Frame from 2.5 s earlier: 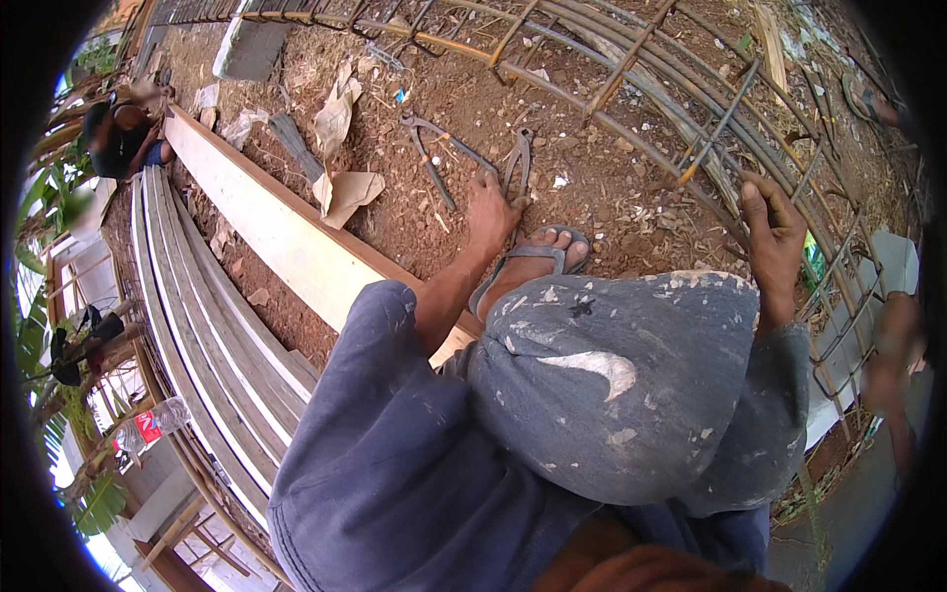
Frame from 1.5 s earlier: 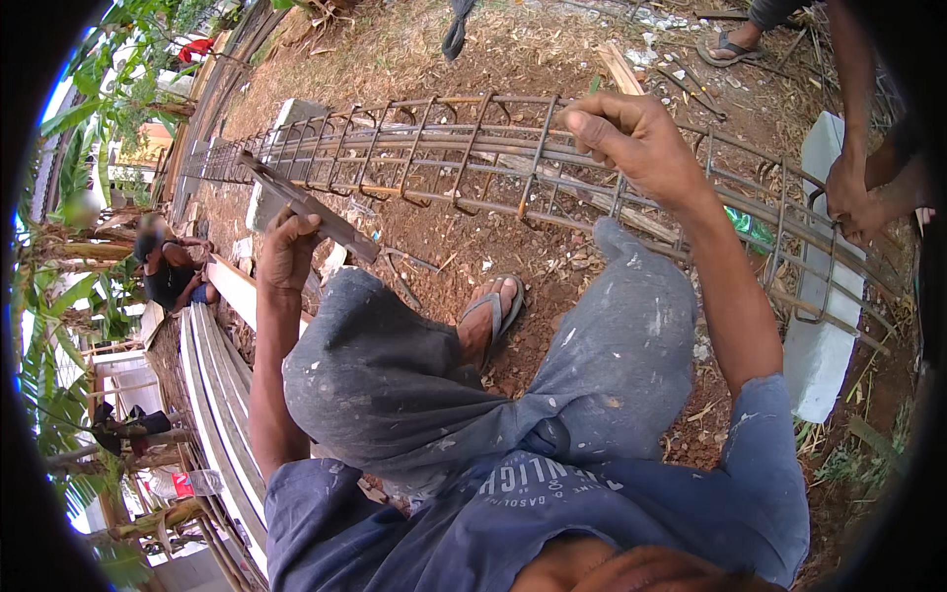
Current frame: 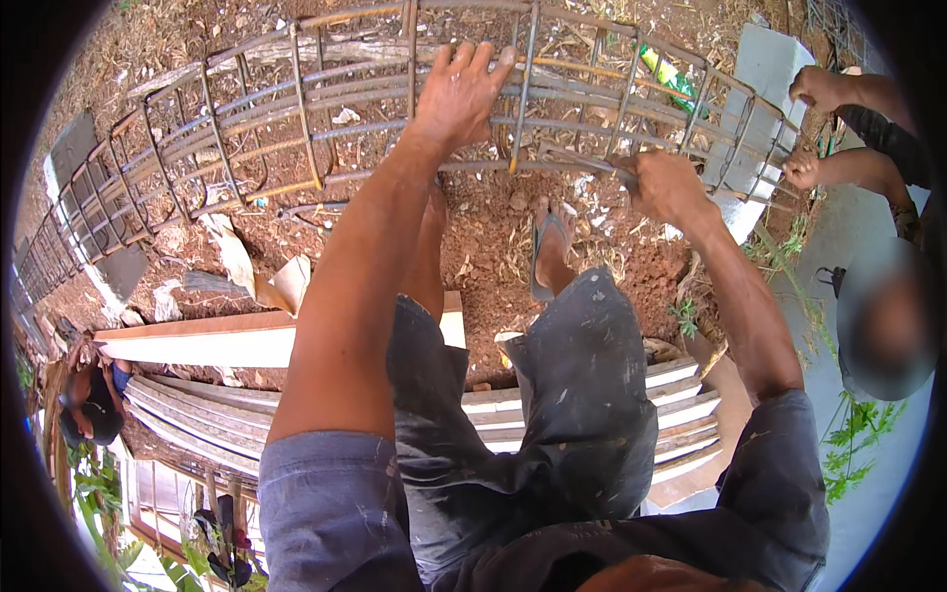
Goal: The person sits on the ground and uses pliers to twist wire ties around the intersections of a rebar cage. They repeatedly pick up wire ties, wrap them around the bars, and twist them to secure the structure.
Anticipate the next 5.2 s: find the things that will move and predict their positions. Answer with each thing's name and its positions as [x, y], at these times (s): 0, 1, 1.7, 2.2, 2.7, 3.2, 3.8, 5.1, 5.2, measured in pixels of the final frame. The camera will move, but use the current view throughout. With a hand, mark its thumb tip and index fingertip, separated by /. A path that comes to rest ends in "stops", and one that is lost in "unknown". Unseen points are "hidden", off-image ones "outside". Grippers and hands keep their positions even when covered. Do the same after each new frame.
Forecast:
rusty steel pincer pliers: [595, 163] [580, 158] [580, 161] [578, 160] [581, 158] [568, 191] [555, 205] stops
left hand: [476, 115]/[507, 51] [484, 116]/[520, 57] [484, 114]/[514, 55] [509, 104]/[539, 60] [490, 119]/[525, 68] [497, 124]/[529, 66] [549, 162]/[552, 183] [566, 144]/[555, 157] [561, 145]/[555, 157]
right hand: [644, 185]/[618, 159] [631, 191]/[603, 142] [606, 197]/[606, 164] [611, 188]/[608, 153] [606, 182]/[606, 143] [561, 205]/[559, 216] [564, 184]/[537, 224] [563, 203]/[543, 236] [563, 199]/[542, 234]

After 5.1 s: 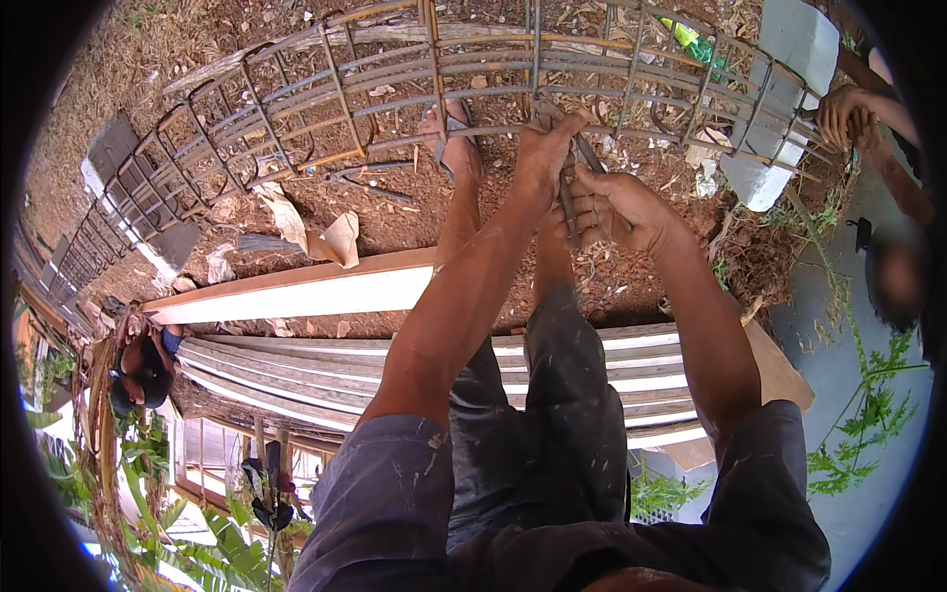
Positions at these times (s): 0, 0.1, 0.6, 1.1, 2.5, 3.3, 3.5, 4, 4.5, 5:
rusty steel pincer pliers: [570, 166] [567, 163] [596, 150] hidden [482, 87] stops
thin wire tie: hidden hidden hidden hidden hidden hidden hidden [675, 100] [670, 114] [659, 116]
left hand: [580, 110]/[572, 121] [576, 110]/[573, 120] [581, 121]/[586, 124] [588, 127]/[581, 142] [576, 206]/[574, 212] [678, 99]/[676, 90] [673, 97]/[668, 85] [696, 98]/[694, 88] [678, 114]/[679, 110] [656, 120]/[654, 117]
right hand: [574, 164]/[558, 192] [575, 160]/[557, 190] [586, 199]/[595, 180] [588, 205]/[604, 200] [578, 214]/[550, 202] [698, 133]/[691, 123] [698, 129]/[689, 118] [668, 99]/[659, 97] [668, 109]/[658, 103] [674, 102]/[660, 97]

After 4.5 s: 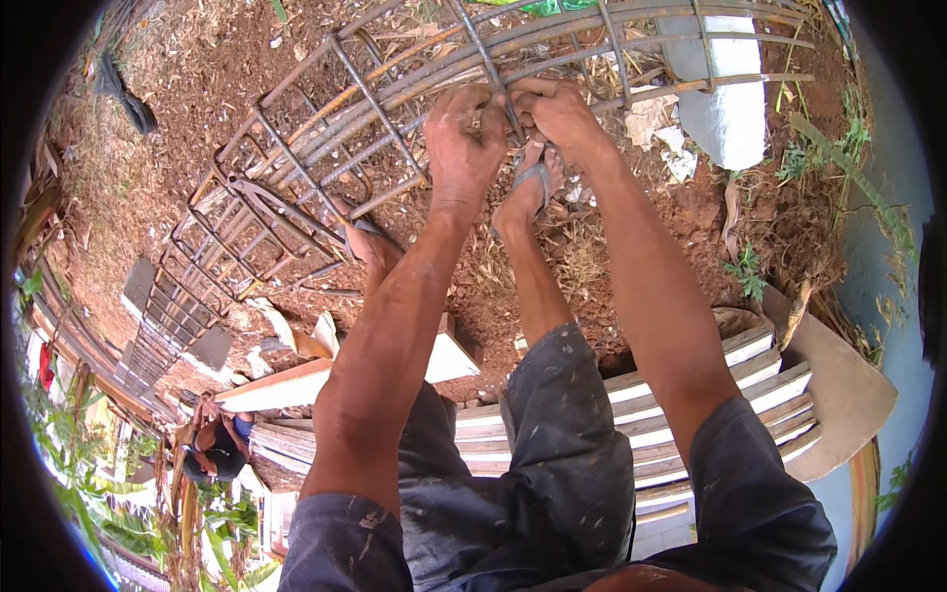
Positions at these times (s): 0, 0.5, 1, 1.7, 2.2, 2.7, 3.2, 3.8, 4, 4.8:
thin wire tie: [507, 108] [497, 119] [516, 108] [497, 77] [514, 64] [498, 68] [493, 71] [488, 71] [495, 72] [498, 64]
left hand: [495, 104]/[493, 99] [490, 126]/[488, 125] [500, 115]/[496, 128] [478, 107]/[470, 109] [490, 67]/[481, 71] [479, 70]/[483, 40] [478, 67]/[467, 52] [479, 70]/[471, 62] [484, 66]/[481, 40] [464, 71]/[483, 57]
right hand: [514, 101]/[505, 101] [499, 91]/[499, 92] [516, 90]/[520, 89] [510, 80]/[531, 77] [509, 75]/[531, 64] [506, 74]/[524, 67] [504, 76]/[524, 80] [495, 75]/[509, 83] [501, 80]/[508, 77] [503, 79]/[507, 82]

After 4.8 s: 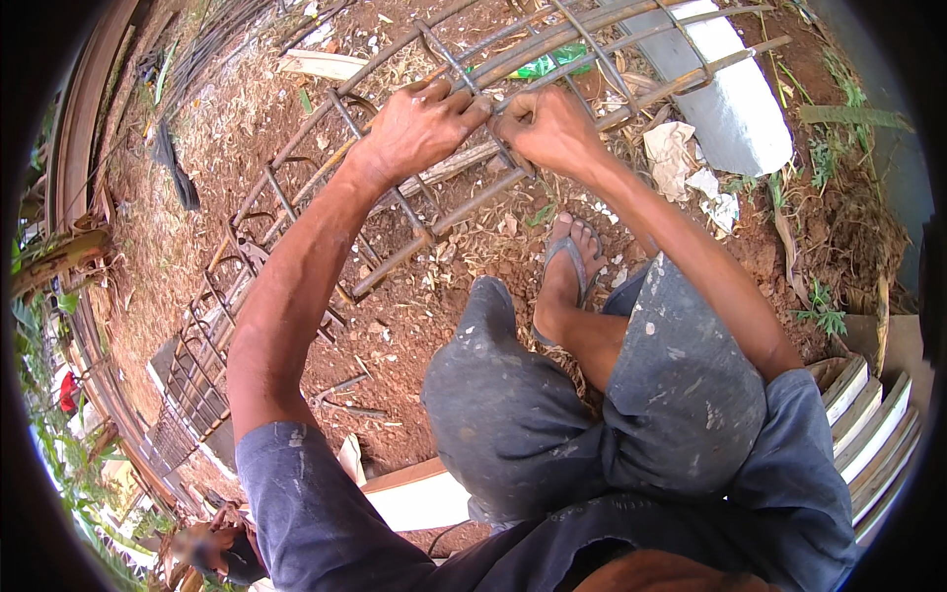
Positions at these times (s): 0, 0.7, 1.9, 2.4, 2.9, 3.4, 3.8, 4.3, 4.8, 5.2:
rusty steel pincer pliers: [252, 255] [252, 255] [252, 255] [252, 255] [252, 255] [252, 255] [252, 255] [252, 255] [252, 255] [274, 265]
thin wire tie: [493, 112] [499, 115] [510, 96] [509, 105] hidden hidden hidden hidden hidden hidden
left hand: [460, 123]/[476, 106] [487, 119]/[492, 91] [491, 106]/[427, 71] [487, 106]/[486, 72] [561, 106]/[548, 84] [549, 107]/[537, 98] [537, 113]/[534, 103] [543, 103]/[534, 83] [340, 217]/[304, 207] [298, 251]/[255, 255]
right hand: [501, 127]/[509, 135] [509, 119]/[515, 126] [526, 89]/[524, 82] [527, 104]/[525, 110] [719, 289]/[715, 290] unknown

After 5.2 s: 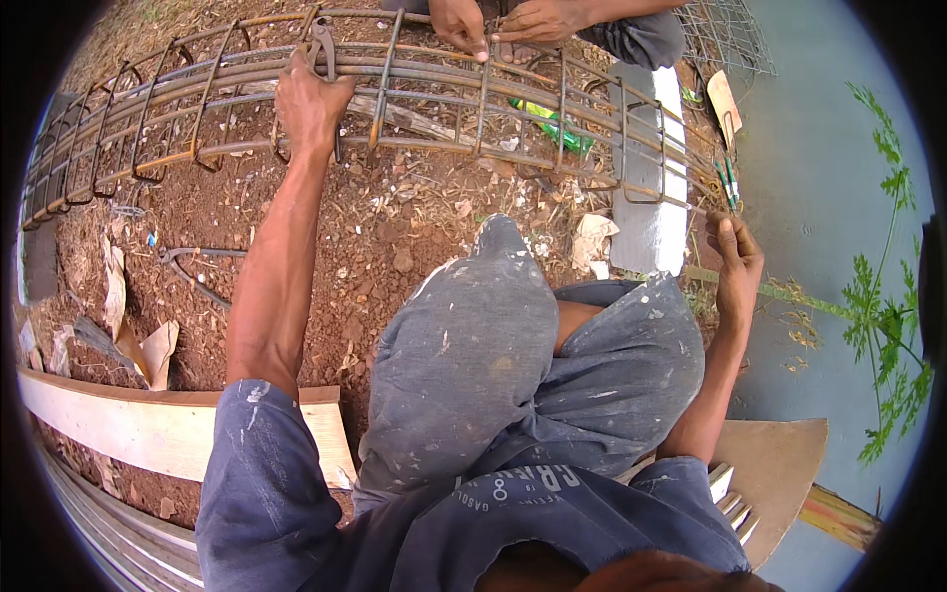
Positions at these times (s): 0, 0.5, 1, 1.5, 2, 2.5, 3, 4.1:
rusty steel pincer pliers: [324, 67] [726, 91] [623, 127] [623, 119] [603, 118] [622, 130] [619, 145] [656, 152]
left hand: [342, 81]/[300, 50] [716, 161]/[701, 93] [580, 146]/[564, 170] [574, 135]/[580, 136] [583, 129]/[590, 132] [617, 127]/[626, 121] [630, 141]/[628, 156] [595, 126]/[617, 137]
right hand: [723, 219]/[711, 216] [663, 173]/[663, 135] [648, 147]/[615, 125] [661, 123]/[606, 119] [647, 109]/[610, 103] [664, 150]/[667, 151] [661, 190]/[671, 205] [668, 176]/[665, 180]

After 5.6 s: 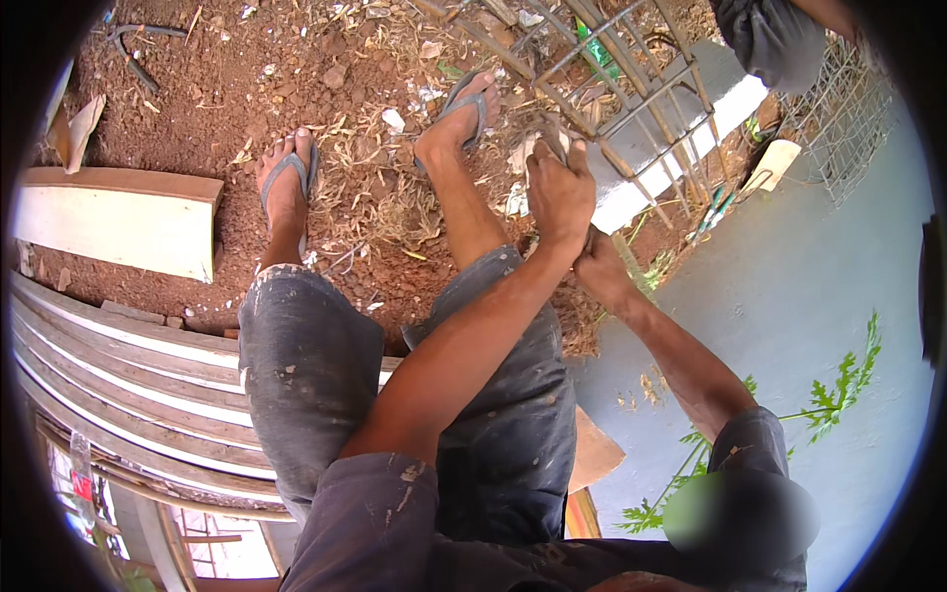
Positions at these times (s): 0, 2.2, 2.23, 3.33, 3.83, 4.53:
rusty steel pincer pliers: [559, 154] [439, 68] stops
left hand: [580, 144]/[545, 146] [593, 259]/[597, 251] [586, 254]/[589, 247] [648, 174]/[637, 154] [649, 165]/[644, 159] [649, 153]/[652, 150]
right hand: [559, 238]/[561, 230] [576, 265]/[574, 259] [574, 262]/[572, 258] [699, 174]/[697, 171] [693, 151]/[691, 139] [660, 132]/[650, 129]

